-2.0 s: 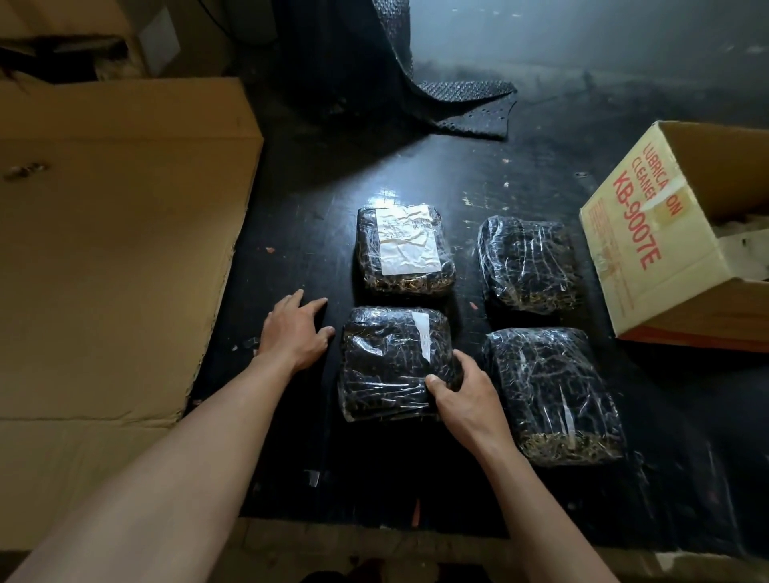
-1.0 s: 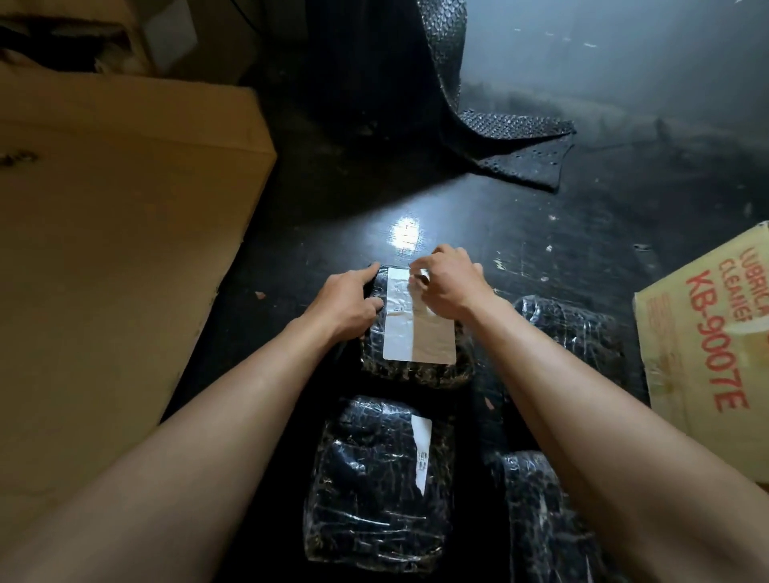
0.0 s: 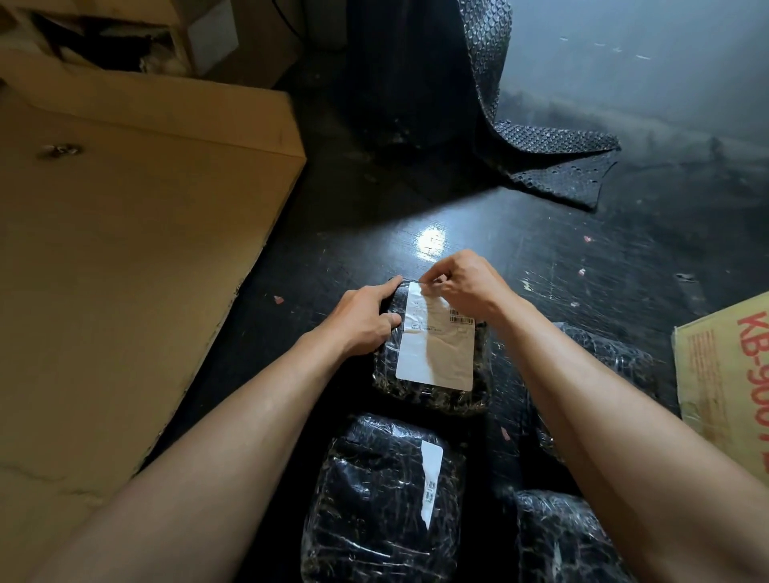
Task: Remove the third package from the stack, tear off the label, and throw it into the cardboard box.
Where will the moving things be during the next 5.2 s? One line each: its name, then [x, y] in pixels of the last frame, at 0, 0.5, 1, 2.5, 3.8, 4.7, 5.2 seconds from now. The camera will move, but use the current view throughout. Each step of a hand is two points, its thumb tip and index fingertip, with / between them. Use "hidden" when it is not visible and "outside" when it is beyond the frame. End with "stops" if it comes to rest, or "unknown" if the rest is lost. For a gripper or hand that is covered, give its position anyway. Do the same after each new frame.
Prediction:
large white shipping label: [436, 338] [436, 341] [437, 342] [437, 347] [442, 363] [446, 372] [446, 375]
left hand: [396, 313]/[398, 271] [397, 312]/[398, 271] [397, 312]/[399, 271] [397, 313]/[397, 273] [397, 316]/[397, 274] [410, 321]/[389, 295] [410, 321]/[394, 288]
right hand: [425, 286]/[421, 283] [429, 282]/[424, 286] [434, 294]/[428, 289] [435, 298]/[430, 296] [448, 332]/[442, 331] [462, 338]/[451, 337] [463, 342]/[454, 341]

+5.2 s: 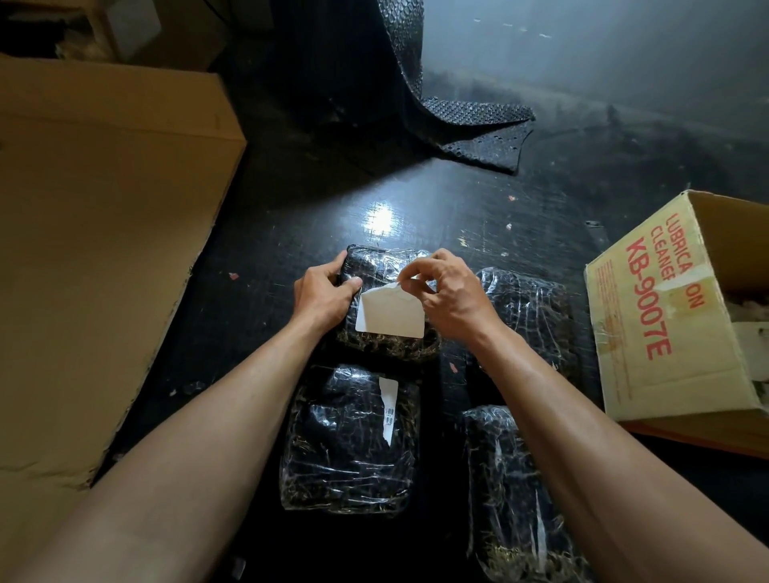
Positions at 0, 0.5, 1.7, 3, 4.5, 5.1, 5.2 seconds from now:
large white shipping label: [390, 310] [391, 315] [393, 322] [401, 330] [694, 280] outside outside
left hand: [360, 277]/[343, 251] [361, 277]/[343, 250] [368, 286]/[344, 255] [366, 283]/[342, 256] [487, 276]/[467, 248] [758, 325]/[722, 265] [749, 328]/[718, 273]
right hand: [405, 285]/[397, 285] [407, 299]/[396, 295] [417, 304]/[403, 299] [442, 324]/[426, 321] outside outside outside

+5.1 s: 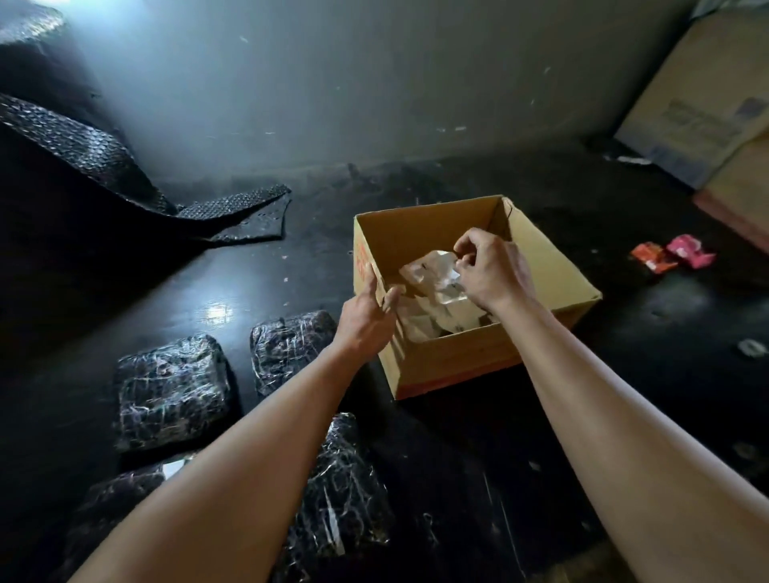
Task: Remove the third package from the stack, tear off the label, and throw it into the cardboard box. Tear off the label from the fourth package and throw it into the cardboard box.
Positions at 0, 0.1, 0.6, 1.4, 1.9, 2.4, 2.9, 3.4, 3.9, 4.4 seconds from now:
large white shipping label: [435, 276] [433, 296] [429, 304] [434, 300] [446, 301] [440, 312] stops
narrow torn white label strip: [173, 469] [173, 469] [173, 469] [173, 469] [173, 469] [173, 469] [173, 469] [173, 469] [176, 487] [177, 490]
left hand: [396, 289]/[370, 259] [398, 292]/[375, 264] [402, 288]/[380, 257] [402, 289]/[378, 259] [403, 291]/[377, 260] [358, 304]/[348, 301] [139, 475]/[138, 449] [139, 503]/[132, 465] [141, 503]/[135, 462] [148, 510]/[126, 466]
right hand: [458, 257]/[457, 247] [456, 271]/[456, 259] [444, 277]/[446, 271] [448, 276]/[444, 275] [446, 276]/[444, 262] [392, 267]/[395, 259] [196, 420]/[206, 414] [172, 465]/[175, 457] [168, 466]/[155, 465] [168, 462]/[167, 464]

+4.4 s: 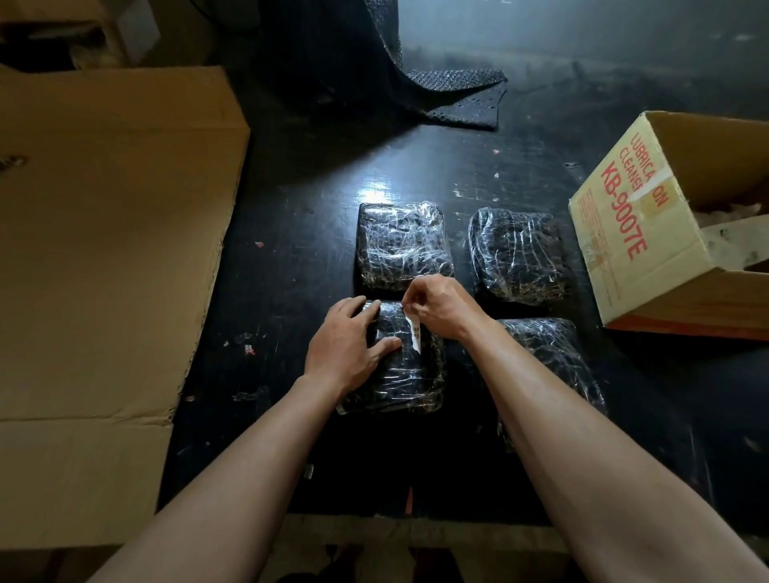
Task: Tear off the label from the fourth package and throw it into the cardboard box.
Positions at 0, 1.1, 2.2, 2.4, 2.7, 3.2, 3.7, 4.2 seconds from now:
narrow torn white label strip: [415, 329] [418, 333] [432, 326] [427, 336] [455, 323] [605, 272] outside [756, 235]
left hand: [399, 335]/[376, 295] [398, 334]/[351, 294] [400, 335]/[349, 293] [398, 336]/[360, 297] [399, 335]/[363, 300] [507, 281]/[490, 251] [716, 222]/[673, 183] [719, 223]/[684, 188]
right hand: [410, 305]/[407, 306] [433, 313]/[421, 312] [445, 322]/[441, 323] [443, 321]/[440, 322] [473, 310]/[477, 297] [634, 256]/[630, 258] outside [758, 237]/outside

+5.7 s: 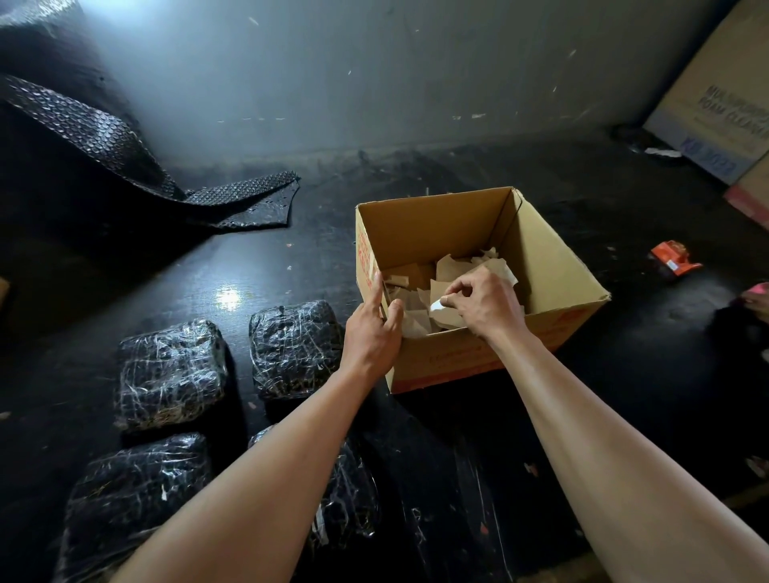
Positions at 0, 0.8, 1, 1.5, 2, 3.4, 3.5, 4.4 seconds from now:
left hand: [399, 297]/[378, 267] [378, 302]/[360, 284] [308, 352]/[300, 335] [140, 506]/[134, 469] [141, 510]/[134, 471] [140, 512]/[132, 471] [141, 512]/[133, 470] [140, 497]/[126, 462]
right hand: [444, 296]/[445, 297] [421, 288]/[424, 289] [355, 308]/[362, 305] [173, 475]/[180, 468] [150, 514]/[159, 486] [165, 477]/[171, 479] [164, 476]/[170, 478] [171, 439]/[179, 443]

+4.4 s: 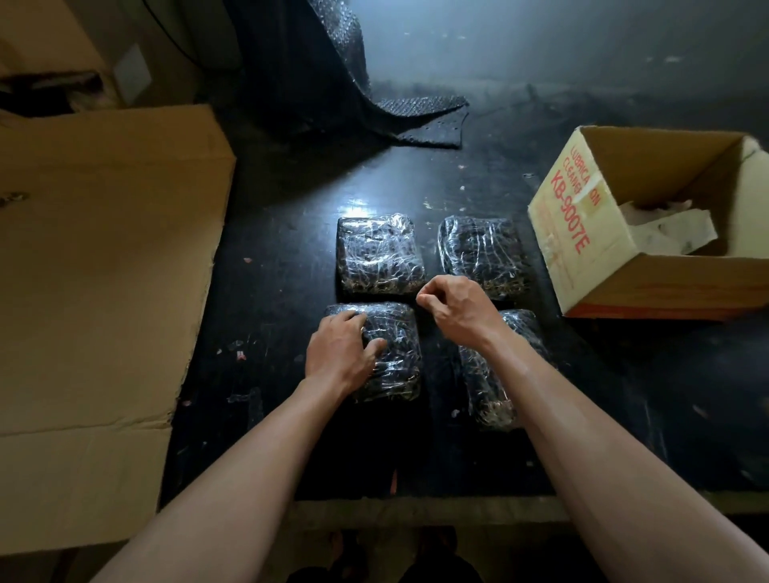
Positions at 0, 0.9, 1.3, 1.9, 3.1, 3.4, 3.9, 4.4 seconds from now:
left hand: [384, 336]/[364, 310] [642, 207]/[606, 182] [638, 211]/[612, 182] [646, 208]/[614, 181] [636, 212]/[607, 185] [632, 213]/[607, 185] stops
right hand: [421, 295]/[421, 301] [687, 203]/[683, 210] [661, 210]/[656, 219] [657, 217]/[657, 217] [666, 220]/[655, 220] [663, 212]/[659, 217] [655, 220]/[652, 223] [652, 216]/[661, 213]

